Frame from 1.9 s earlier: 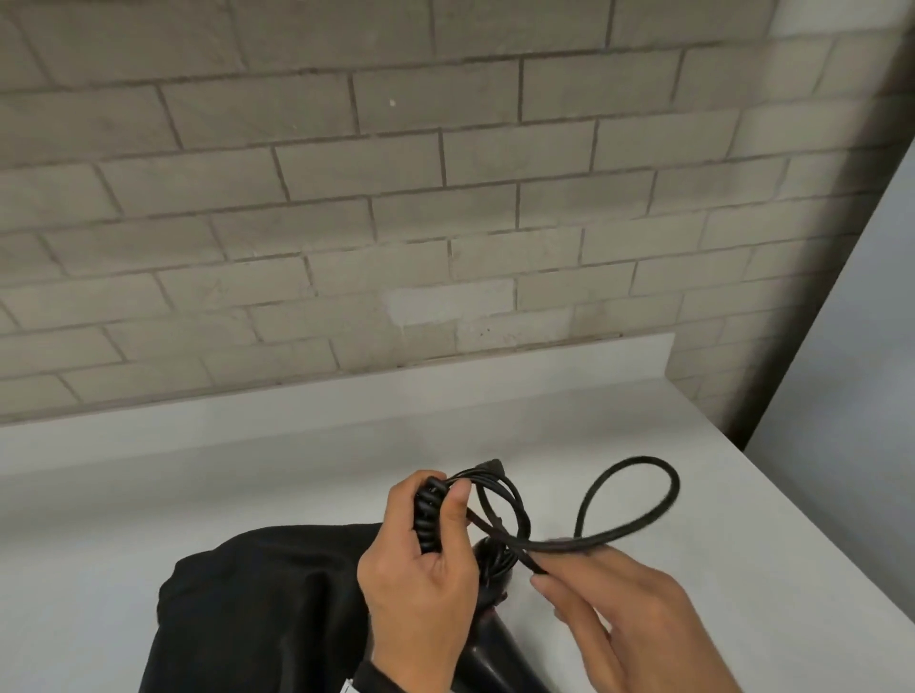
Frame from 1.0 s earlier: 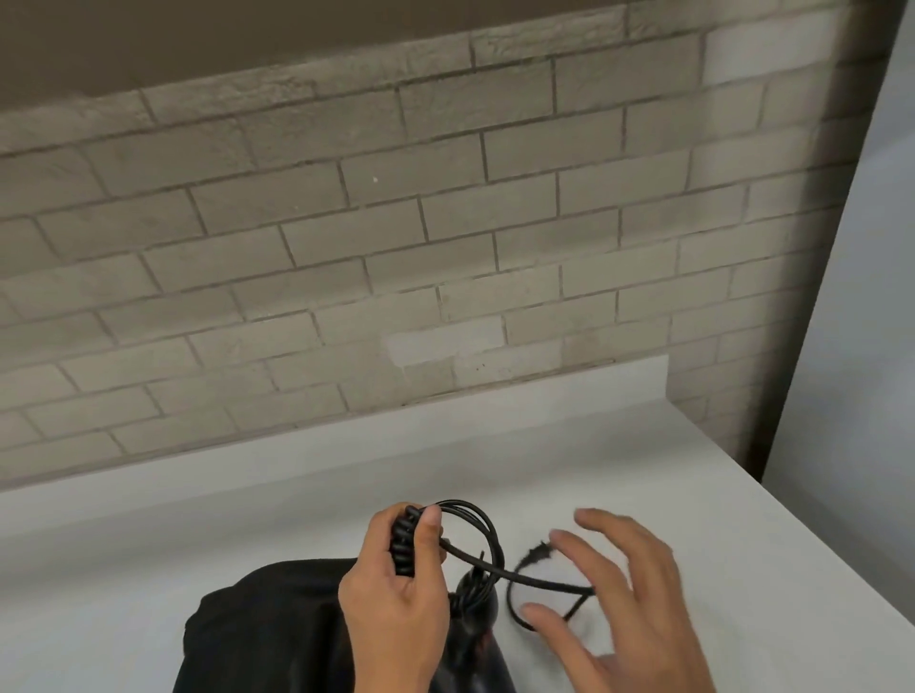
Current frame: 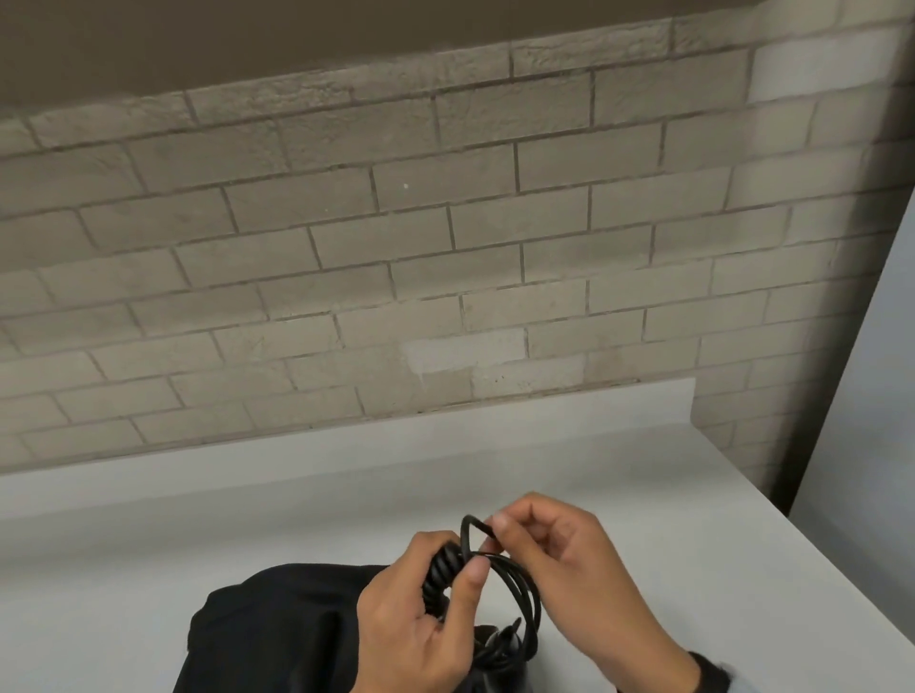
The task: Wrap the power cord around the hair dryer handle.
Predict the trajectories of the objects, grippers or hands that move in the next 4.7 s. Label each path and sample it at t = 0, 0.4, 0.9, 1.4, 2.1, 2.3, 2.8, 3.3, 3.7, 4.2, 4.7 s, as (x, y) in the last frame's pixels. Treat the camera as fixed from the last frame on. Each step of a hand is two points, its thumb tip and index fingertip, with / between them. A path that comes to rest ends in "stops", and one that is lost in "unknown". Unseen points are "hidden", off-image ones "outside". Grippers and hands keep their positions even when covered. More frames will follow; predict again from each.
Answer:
black hair dryer with power cord: (500, 660) (491, 640) (502, 630) (490, 625) (493, 636) (487, 639) (486, 625) (487, 636) (480, 640) (485, 645) (488, 653)
left hand: (483, 560)/(478, 564) (467, 537)/(464, 496) (457, 509)/(465, 490) (461, 501)/(459, 483) (501, 522)/(481, 475) (489, 512)/(478, 501) (468, 503)/(458, 491) (479, 516)/(474, 507) (462, 519)/(455, 506) (452, 508)/(449, 510) (476, 514)/(467, 513)
right hand: (490, 516)/(488, 538) (499, 585)/(494, 576) (497, 565)/(509, 516) (490, 533)/(477, 540) (521, 520)/(527, 501) (514, 516)/(527, 495) (496, 566)/(484, 538) (585, 480)/(536, 496) (500, 655)/(508, 607) (655, 567)/(637, 580) (525, 654)/(515, 661)

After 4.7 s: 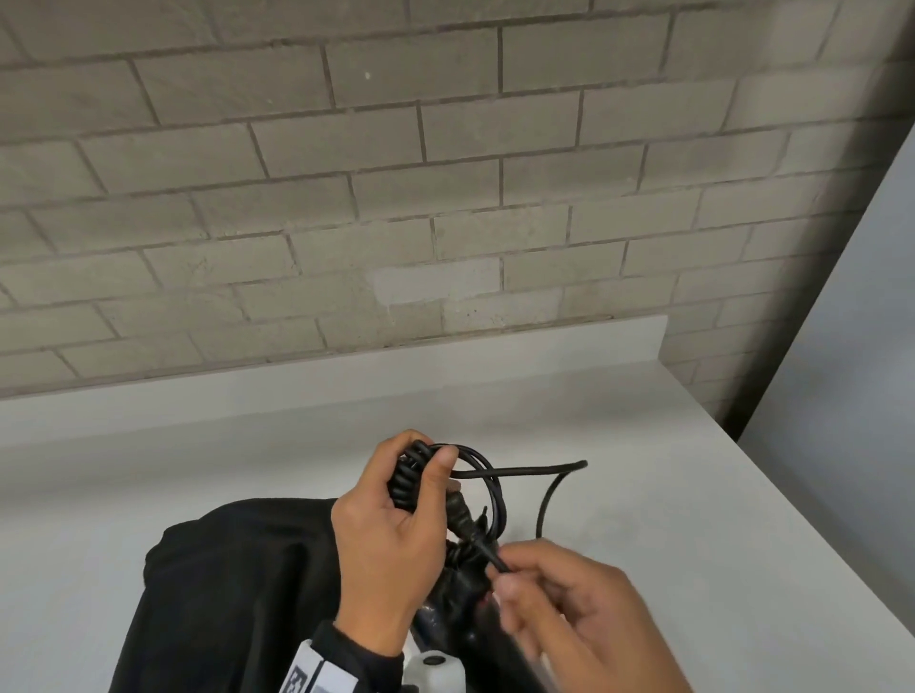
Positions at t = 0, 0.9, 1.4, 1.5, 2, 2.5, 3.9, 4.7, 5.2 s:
black hair dryer with power cord: (457, 589) (465, 599) (458, 623) (457, 626) (444, 610) (452, 591) (442, 588) (439, 590) (450, 584)
left hand: (446, 449)/(436, 448) (441, 463)/(440, 459) (448, 479)/(452, 484) (469, 489)/(449, 491) (417, 470)/(416, 469) (414, 441)/(434, 456) (443, 459)/(430, 435) (435, 463)/(417, 454) (440, 460)/(425, 453)
right hand: (496, 588)/(485, 596) (530, 514)/(517, 494) (452, 397)/(449, 394) (437, 405)/(439, 410) (431, 521)/(437, 513) (450, 493)/(470, 451) (480, 446)/(485, 424) (543, 489)/(521, 497) (487, 595)/(479, 554)

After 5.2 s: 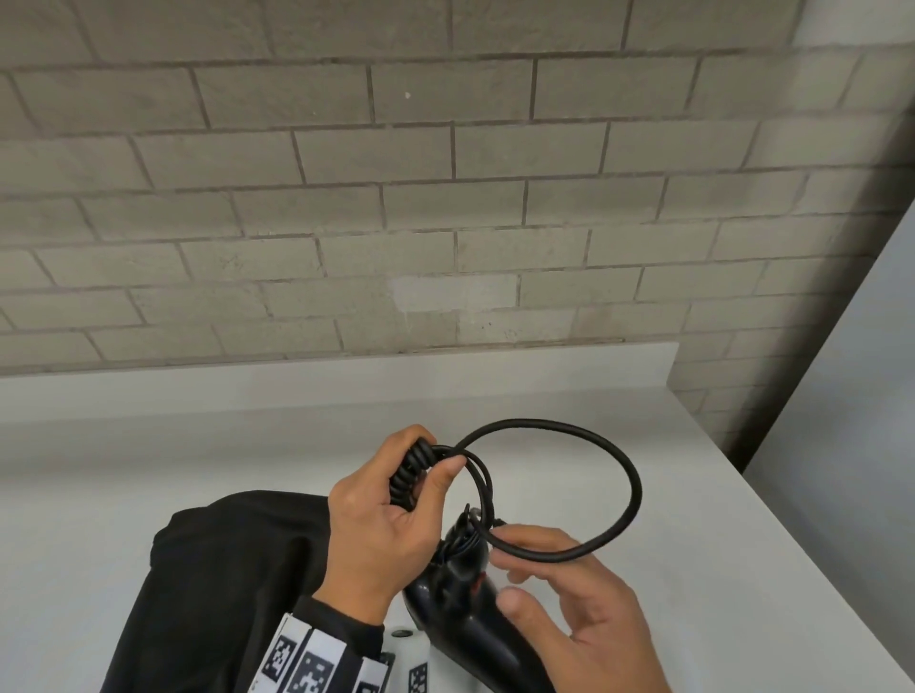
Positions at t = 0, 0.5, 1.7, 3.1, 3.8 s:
black hair dryer with power cord: (459, 579) (465, 589) (457, 595) (452, 593) (455, 609)
left hand: (456, 460)/(442, 453) (471, 471)/(457, 462) (462, 470)/(448, 473) (410, 474)/(412, 470) (423, 481)/(427, 475)
right hand: (495, 591)/(488, 553) (513, 523)/(513, 515) (553, 501)/(579, 425) (499, 598)/(492, 592) (539, 475)/(522, 454)

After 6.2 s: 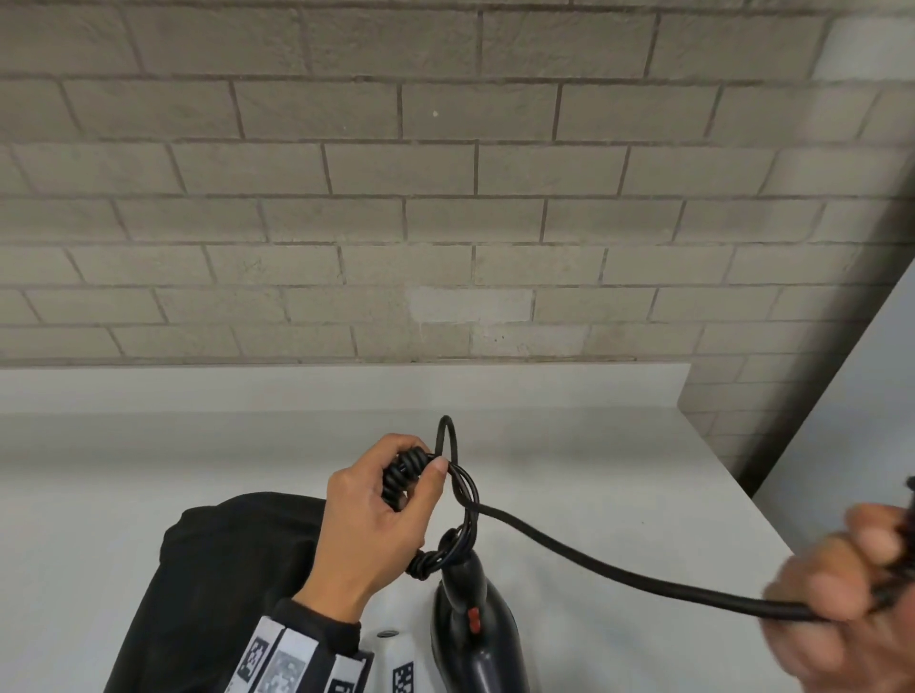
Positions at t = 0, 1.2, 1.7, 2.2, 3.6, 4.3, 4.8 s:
black hair dryer with power cord: hidden hidden (478, 649) (473, 641) (498, 639) (501, 647) (517, 668)

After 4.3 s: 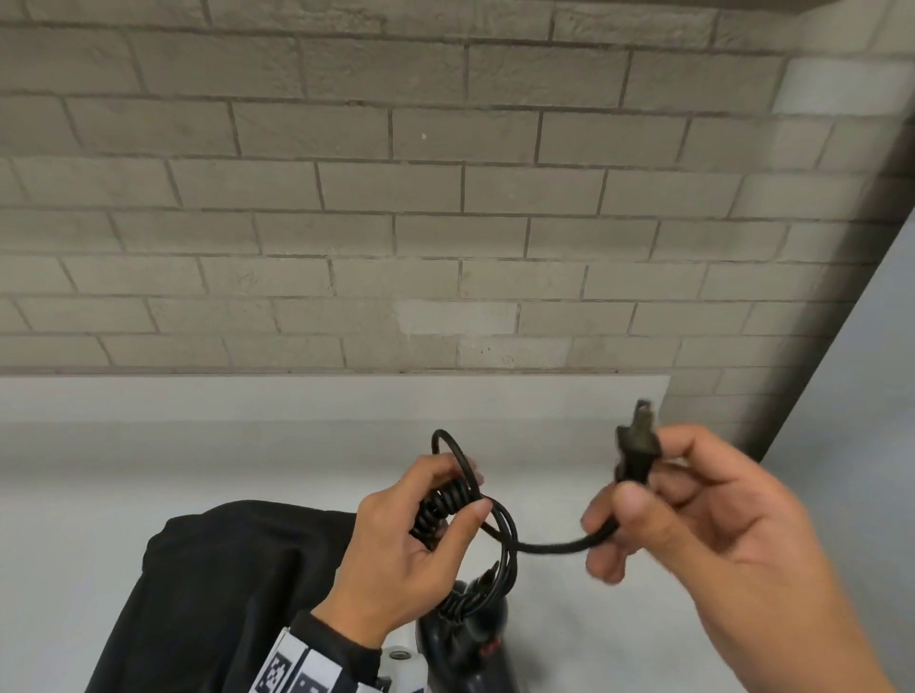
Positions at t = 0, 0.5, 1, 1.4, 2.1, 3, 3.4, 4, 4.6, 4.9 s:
black hair dryer with power cord: (470, 629) (487, 650) (489, 631) (495, 617) (480, 632) (475, 639) (479, 638) (482, 638) (481, 631) (481, 628)
left hand: (487, 511)/(476, 477) (520, 530)/(510, 518) (505, 518)/(490, 495) (506, 504)/(485, 493) (504, 510)/(511, 483) (483, 505)/(484, 495) (486, 503)/(483, 501) (502, 510)/(498, 503) (505, 508)/(498, 494) (503, 505)/(493, 506)
right hand: (650, 535)/(615, 487) (507, 488)/(486, 512) (566, 409)/(513, 437) (622, 399)/(570, 422) outside/(796, 307) (634, 451)/(616, 445) (525, 542)/(515, 547) (494, 567)/(472, 520) (513, 561)/(520, 523) (665, 487)/(643, 441)

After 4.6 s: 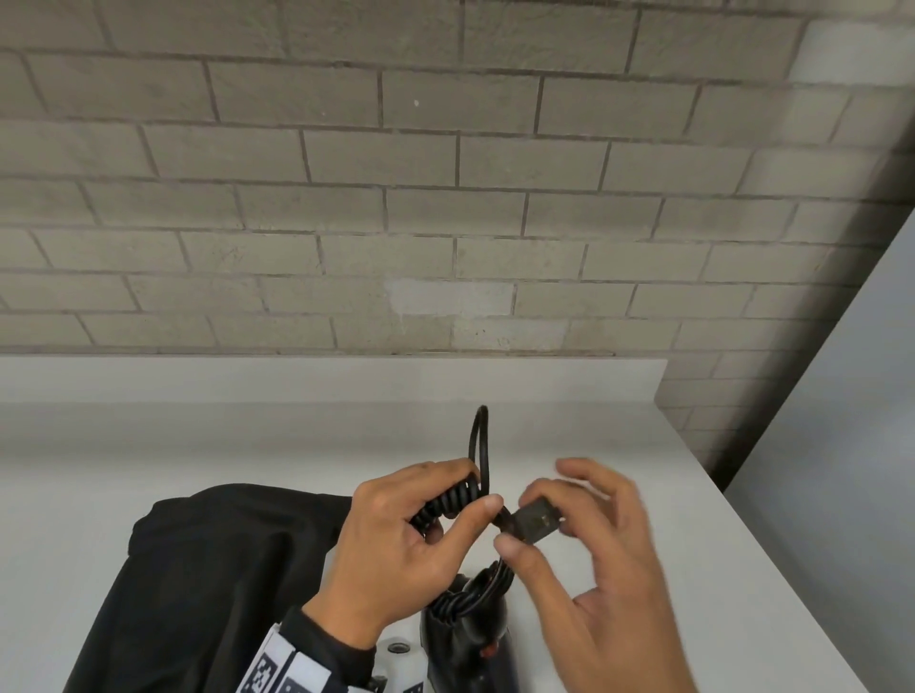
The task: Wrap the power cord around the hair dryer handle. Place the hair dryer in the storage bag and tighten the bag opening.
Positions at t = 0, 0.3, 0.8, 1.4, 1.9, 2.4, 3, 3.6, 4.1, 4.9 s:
black hair dryer with power cord: (469, 629) (468, 629) (464, 638) (474, 641) (479, 651) (482, 652) (487, 666) (484, 644) (495, 644) (490, 620)
left hand: (496, 499)/(489, 484) (495, 496)/(485, 496) (512, 520)/(513, 473) (518, 536)/(500, 515) (515, 548)/(519, 520) (512, 552)/(521, 506) (518, 554)/(523, 513) (522, 531)/(517, 492) (534, 543)/(528, 503) (494, 520)/(492, 442)
right hand: (503, 557)/(511, 517) (672, 490)/(647, 435) (794, 337)/(752, 341) (712, 394)/(720, 376) (531, 520)/(500, 507) (495, 559)/(488, 527) (491, 586)/(458, 567) (488, 619)/(537, 540) (691, 566)/(661, 508) (549, 658)/(574, 664)

